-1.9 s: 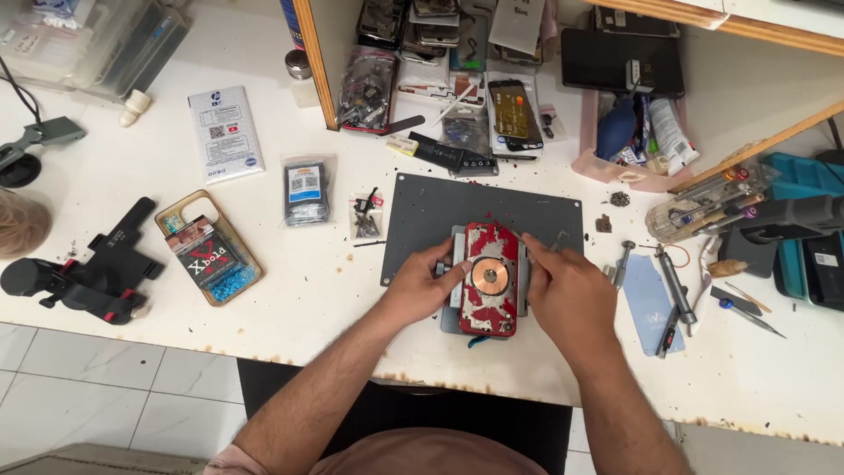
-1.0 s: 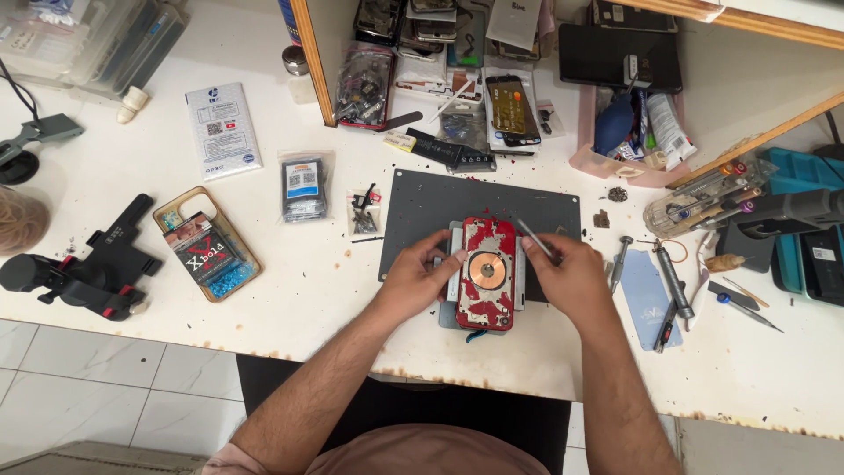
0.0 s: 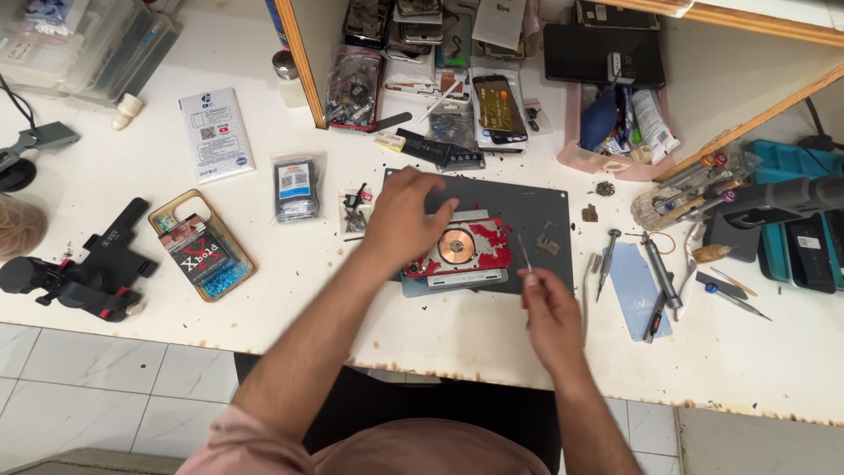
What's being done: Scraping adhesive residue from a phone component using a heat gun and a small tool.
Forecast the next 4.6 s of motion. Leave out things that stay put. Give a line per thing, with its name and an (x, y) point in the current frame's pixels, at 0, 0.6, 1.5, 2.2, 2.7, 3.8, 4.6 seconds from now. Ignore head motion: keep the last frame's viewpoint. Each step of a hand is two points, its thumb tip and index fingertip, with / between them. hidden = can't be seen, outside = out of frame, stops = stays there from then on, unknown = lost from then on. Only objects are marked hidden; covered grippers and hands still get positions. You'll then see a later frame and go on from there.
thin metal scraping knife: (526, 259) (528, 263) (514, 273) stops
left hand: (451, 204)/(443, 187) (469, 276)/(483, 288) (476, 270)/(486, 286) stops
right hand: (532, 278)/(519, 275) (541, 280)/(536, 265) (535, 302)/(520, 279) (532, 312)/(518, 272) (539, 308)/(524, 276) (532, 310)/(515, 277) (533, 299)/(519, 281)

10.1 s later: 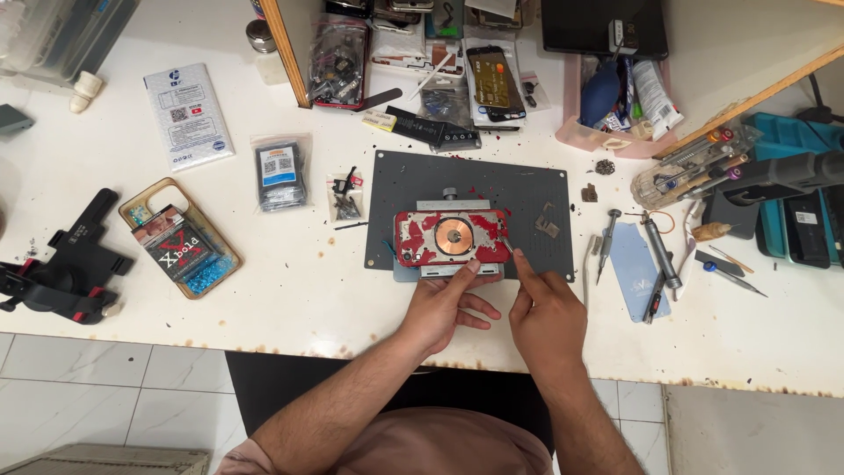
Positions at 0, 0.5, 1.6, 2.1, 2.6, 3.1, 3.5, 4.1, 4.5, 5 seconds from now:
thin metal scraping knife: (510, 248) (514, 256) (521, 253) (521, 253) (529, 250) (527, 258) (521, 250) (525, 245) (526, 251) (528, 254)
right hand: (531, 283)/(516, 255) (525, 273)/(523, 255) (537, 275)/(530, 257) (537, 279)/(529, 260) (543, 272)/(536, 252) (541, 278)/(535, 259) (537, 278)/(529, 258) (544, 273)/(534, 255) stops

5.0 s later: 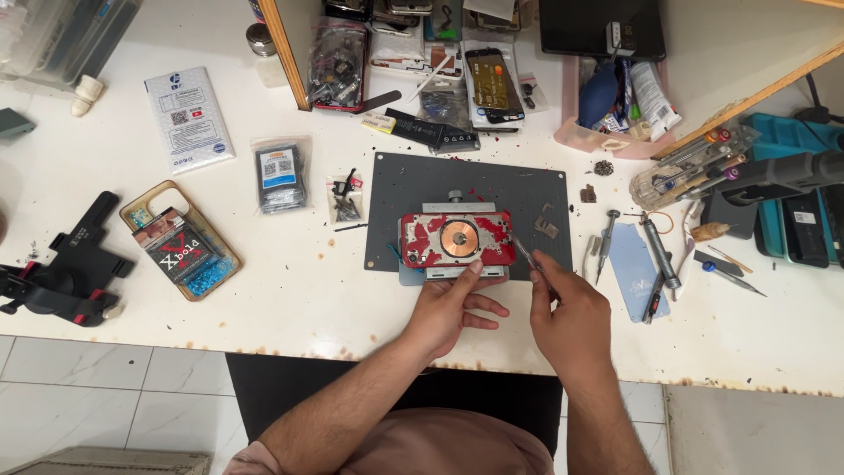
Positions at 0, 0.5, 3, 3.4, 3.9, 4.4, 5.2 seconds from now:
thin metal scraping knife: (526, 255) (602, 251) hidden (567, 258) (543, 266) hidden hidden
left hand: (481, 260)/(495, 274) (481, 262)/(493, 280) (335, 321)/(373, 248) (331, 198)/(429, 167) (363, 193)/(467, 172) (425, 235)/(518, 215) (441, 277)/(519, 219)
right hand: (540, 274)/(538, 254) (608, 269)/(604, 262) unknown

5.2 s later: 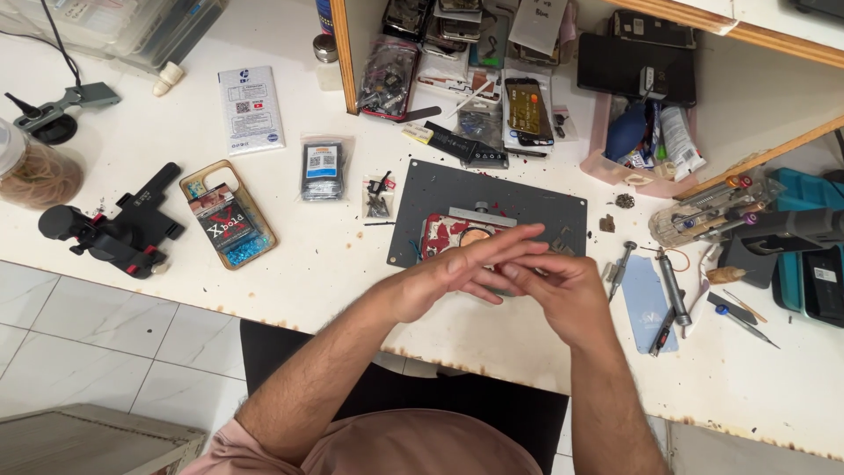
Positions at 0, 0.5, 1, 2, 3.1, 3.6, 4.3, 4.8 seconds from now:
left hand: (462, 263)/(537, 227) (465, 254)/(532, 219) (503, 226)/(503, 224) (375, 167)/(501, 161) (390, 187)/(524, 181) (422, 215)/(542, 195) (403, 186)/(549, 198) (414, 190)/(552, 201)
right hand: (506, 270)/(506, 258) (487, 274)/(489, 255) (520, 252)/(522, 241) (566, 248)/(538, 234) (508, 250)/(523, 232) (518, 250)/(531, 230) (539, 272)/(554, 265) (527, 266)/(546, 254)

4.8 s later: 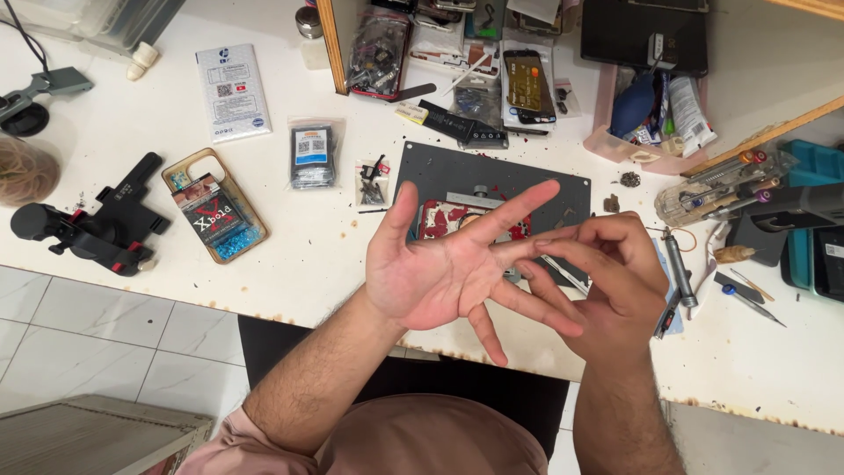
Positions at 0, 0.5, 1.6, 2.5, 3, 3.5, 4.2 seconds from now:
left hand: (403, 182)/(553, 189) (408, 182)/(557, 193) (416, 187)/(559, 199) (418, 180)/(556, 197) stops

